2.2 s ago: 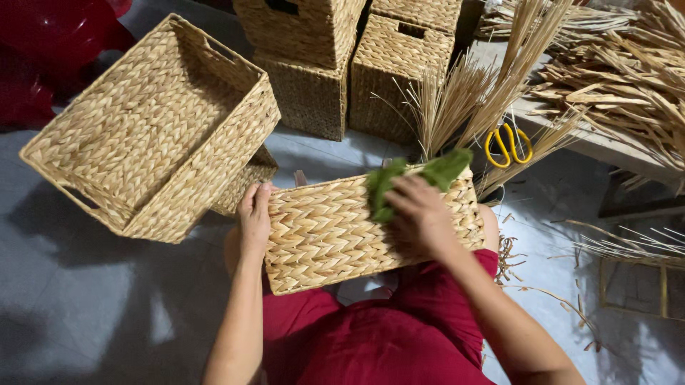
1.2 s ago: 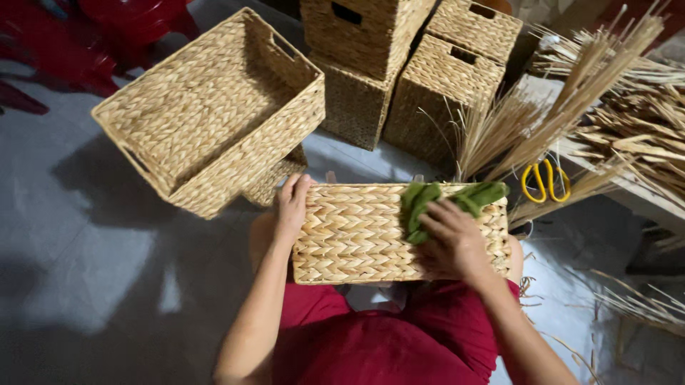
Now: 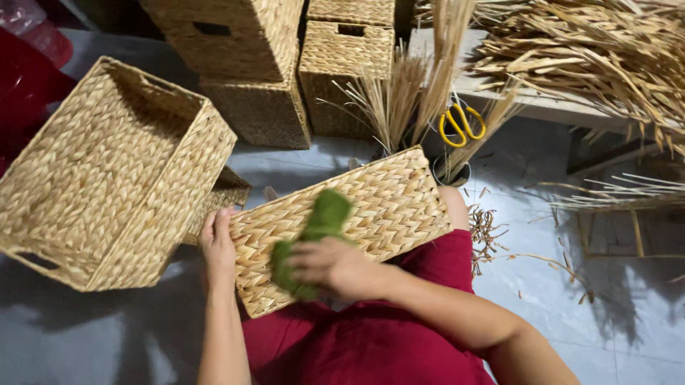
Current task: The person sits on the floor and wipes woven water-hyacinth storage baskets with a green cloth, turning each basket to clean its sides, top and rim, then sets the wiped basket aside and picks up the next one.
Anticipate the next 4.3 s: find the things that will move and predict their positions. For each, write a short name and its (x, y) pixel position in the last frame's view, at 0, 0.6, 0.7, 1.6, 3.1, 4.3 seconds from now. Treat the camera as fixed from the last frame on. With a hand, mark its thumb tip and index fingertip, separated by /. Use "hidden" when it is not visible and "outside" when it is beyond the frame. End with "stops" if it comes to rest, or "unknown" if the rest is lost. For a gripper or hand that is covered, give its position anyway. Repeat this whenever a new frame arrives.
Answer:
woven water-hyacinth basket: (340, 230) (321, 234) (320, 234) (316, 236) (345, 225) (344, 224)
green cloth: (312, 241) (368, 219) (396, 201) (401, 203) (333, 238) (319, 269)
left hand: (221, 212)/(234, 213) (214, 217)/(226, 219) (215, 216)/(227, 218) (388, 160)/(377, 165) (252, 219)/(258, 235) (249, 217)/(254, 233)
right hand: (317, 293)/(297, 278) (389, 243)/(375, 225) (407, 225)/(397, 204) (427, 219)/(424, 198) (343, 287)/(325, 264) (362, 279)/(338, 267)

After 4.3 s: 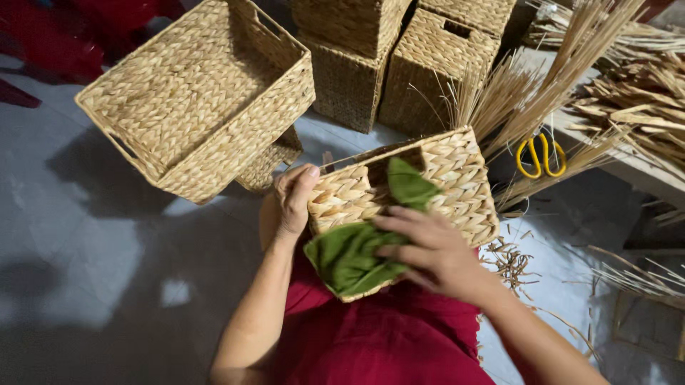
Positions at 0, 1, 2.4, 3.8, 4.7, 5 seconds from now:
woven water-hyacinth basket: (401, 209) (384, 211) (392, 206) (339, 222) (388, 210) (381, 208)
green cloth: (364, 244) (442, 227) (331, 234) (518, 213) (515, 213) (481, 177)
left hand: (311, 167)/(309, 185) (302, 168)/(299, 187) (295, 174)/(299, 193) (228, 186)/(235, 185) (249, 177)/(272, 151) (276, 147)/(299, 152)
right hand: (404, 270)/(385, 248) (453, 250)/(442, 232) (340, 290)/(318, 258) (551, 210)/(549, 194) (527, 192)/(523, 177) (485, 180)/(486, 160)

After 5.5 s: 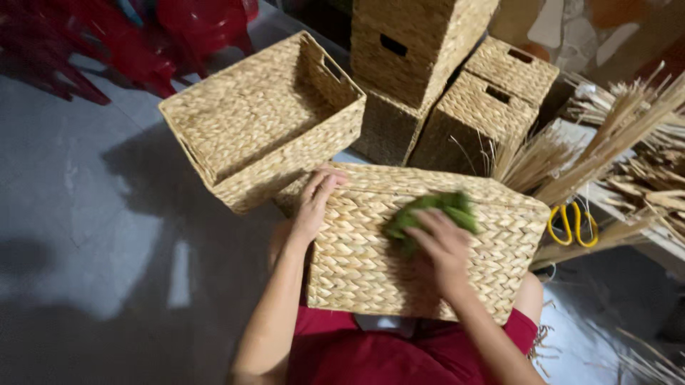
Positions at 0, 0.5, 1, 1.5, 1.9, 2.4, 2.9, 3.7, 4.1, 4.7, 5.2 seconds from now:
green cloth: (428, 217) (441, 213) (461, 210) (430, 227) (382, 237) (461, 275) (352, 277) (371, 276) (396, 279) (390, 248) (463, 246)
right hand: (422, 241)/(412, 227) (405, 231)/(403, 202) (445, 227)/(440, 211) (392, 252)/(388, 225) (373, 272)/(360, 254) (435, 301)/(436, 275) (354, 316)/(338, 301) (363, 303)/(347, 281) (406, 297)/(397, 279) (376, 263)/(364, 242) (470, 256)/(466, 237)

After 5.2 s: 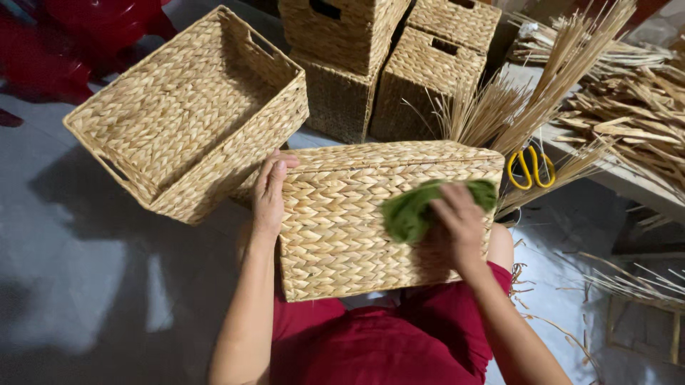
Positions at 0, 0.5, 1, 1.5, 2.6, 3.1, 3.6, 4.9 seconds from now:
green cloth: (433, 206) (362, 195) (448, 181) (346, 192) (343, 211) (456, 219) (326, 237) (394, 216)
right hand: (441, 215)/(435, 197) (342, 214)/(328, 188) (449, 197)/(450, 174) (337, 212)/(317, 190) (338, 243)/(314, 225) (455, 230)/(455, 212) (320, 274)/(300, 260) (400, 222)/(395, 208)

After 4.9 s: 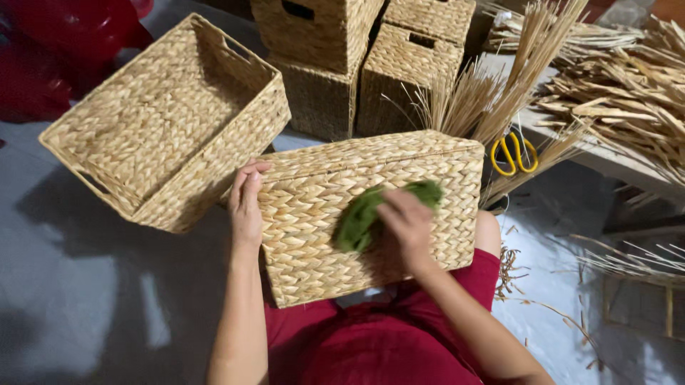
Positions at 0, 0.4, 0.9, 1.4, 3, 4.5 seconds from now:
woven water-hyacinth basket: (369, 216) (373, 217) (375, 217) (385, 219) hidden (159, 168)
green cloth: (380, 212) (491, 187) (514, 220) (525, 222) (495, 240) (526, 171)
yellow-handled scissors: (514, 150) (514, 150) (514, 150) (514, 150) (514, 150) (501, 174)
left hand: (255, 175)/(268, 172) (255, 185)/(270, 174) (205, 209)/(207, 185) (230, 196)/(248, 185) unknown
right hand: (386, 217)/(380, 203) (505, 191)/(511, 173) (525, 205)/(507, 189) (541, 214)/(519, 189) (525, 211)/(503, 214) (505, 185)/(528, 179)

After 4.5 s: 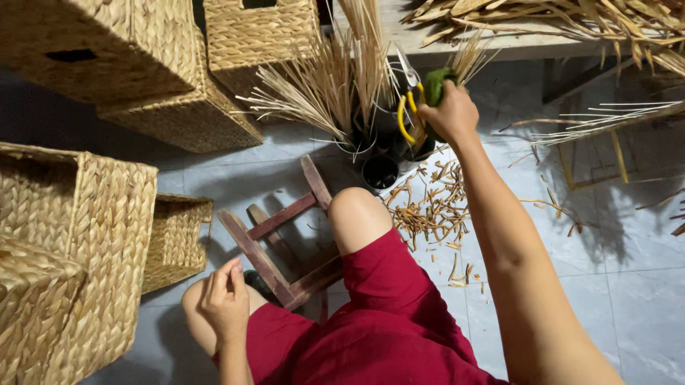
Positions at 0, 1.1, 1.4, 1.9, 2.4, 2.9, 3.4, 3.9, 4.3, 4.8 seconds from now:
green cloth: (437, 86) (489, 67) (509, 74) (485, 65) (462, 165) (351, 203) (397, 198) (419, 207) (419, 204) (419, 214)
yellow-handled scissors: (411, 105) (467, 53) (473, 63) (463, 94) (454, 121) (447, 144) (447, 144) (447, 144) (447, 147) (435, 167)
left hand: (235, 266)/(234, 260) (230, 272)/(231, 267) (234, 269)/(235, 264) (235, 267)/(237, 261) (257, 262)/(248, 250) (360, 206)/(346, 182) (392, 196)/(398, 187) (410, 205)/(420, 197) (406, 202)/(418, 197) (408, 212)/(420, 205)
right hand: (423, 111)/(443, 92) (476, 51)/(510, 45) (519, 43)/(528, 47) (499, 33)/(499, 27) (475, 153)/(477, 139) (387, 207)/(381, 181) (447, 169)/(445, 165) (430, 166)/(439, 150) (422, 157)/(432, 147) (431, 186)/(434, 187)

